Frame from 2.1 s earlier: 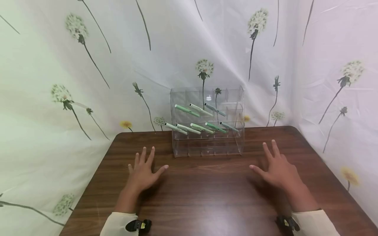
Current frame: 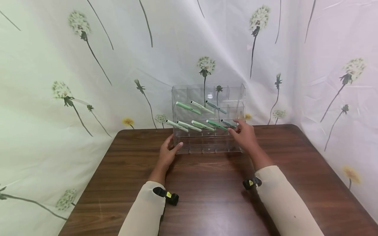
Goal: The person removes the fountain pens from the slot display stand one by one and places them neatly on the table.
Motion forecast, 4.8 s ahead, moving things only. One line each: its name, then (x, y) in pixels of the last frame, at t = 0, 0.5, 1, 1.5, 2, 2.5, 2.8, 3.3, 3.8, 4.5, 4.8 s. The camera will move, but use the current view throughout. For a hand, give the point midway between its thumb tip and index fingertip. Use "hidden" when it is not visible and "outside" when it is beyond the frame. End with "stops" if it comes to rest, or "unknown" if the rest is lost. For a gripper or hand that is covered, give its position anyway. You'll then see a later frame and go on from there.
grey-blue fountain pen: (229, 125) (229, 125) (230, 124) (231, 124) (231, 121) (229, 117) (229, 115) (223, 123) (222, 140) (209, 154) (204, 158)
right hand: (223, 124) (221, 125) (219, 124) (220, 124) (221, 121) (219, 117) (219, 116) (215, 127) (211, 137) (197, 144) (193, 147)

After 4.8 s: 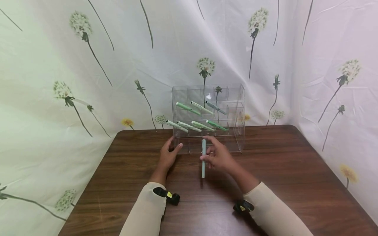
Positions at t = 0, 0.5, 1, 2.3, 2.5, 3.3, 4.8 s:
grey-blue fountain pen: (204, 158) (197, 164) (192, 168) (185, 175) stops
right hand: (193, 147) (188, 153) (182, 157) (176, 163) (176, 165) (177, 165) (184, 155)

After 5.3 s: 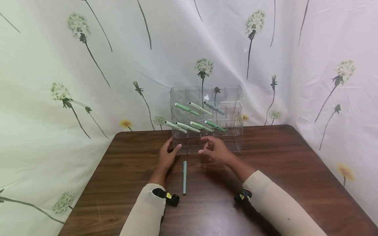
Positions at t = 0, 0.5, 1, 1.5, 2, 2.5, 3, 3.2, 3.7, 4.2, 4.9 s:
bright green fountain pen: (215, 126) (215, 126) (215, 126) (215, 126) (215, 126) (215, 125) (216, 124) (215, 124) (215, 122) (211, 123) (204, 131)
right hand: (192, 146) (200, 134) (205, 128) (206, 126) (205, 125) (205, 126) (205, 125) (205, 124) (203, 123) (200, 123) (195, 135)

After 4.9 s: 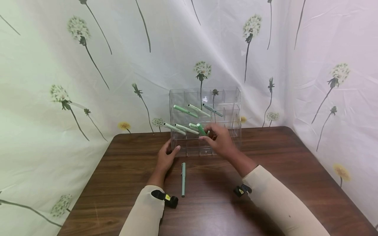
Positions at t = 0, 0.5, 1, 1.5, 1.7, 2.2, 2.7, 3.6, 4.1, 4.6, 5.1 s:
bright green fountain pen: (203, 132) (204, 142) (200, 152) (196, 160) (196, 164) (193, 171) (192, 174) (191, 177) stops
right hand: (194, 136) (194, 130) (190, 141) (187, 149) (185, 152) (183, 160) (182, 163) (180, 166) stops

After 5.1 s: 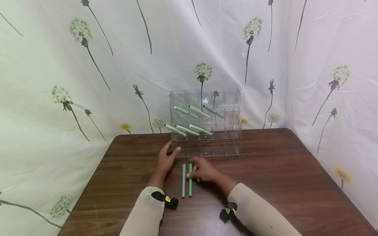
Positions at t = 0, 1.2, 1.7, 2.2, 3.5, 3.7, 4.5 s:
right hand: (180, 167) (187, 150) (192, 132) (190, 129) (191, 128) (191, 127) (189, 124)

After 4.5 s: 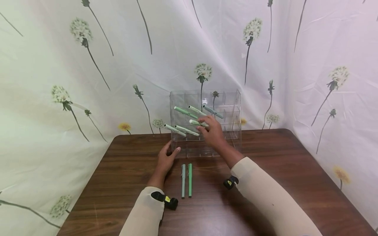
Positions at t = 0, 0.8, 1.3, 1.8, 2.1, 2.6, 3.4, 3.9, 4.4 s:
pale green fountain pen: (200, 124) (198, 131) (199, 148) (199, 158) (197, 164) (199, 169) (197, 174) (196, 177) (197, 178)
right hand: (189, 125) (189, 135) (188, 138) (187, 147) (187, 152) (189, 158) (188, 163) (188, 167) (187, 168)

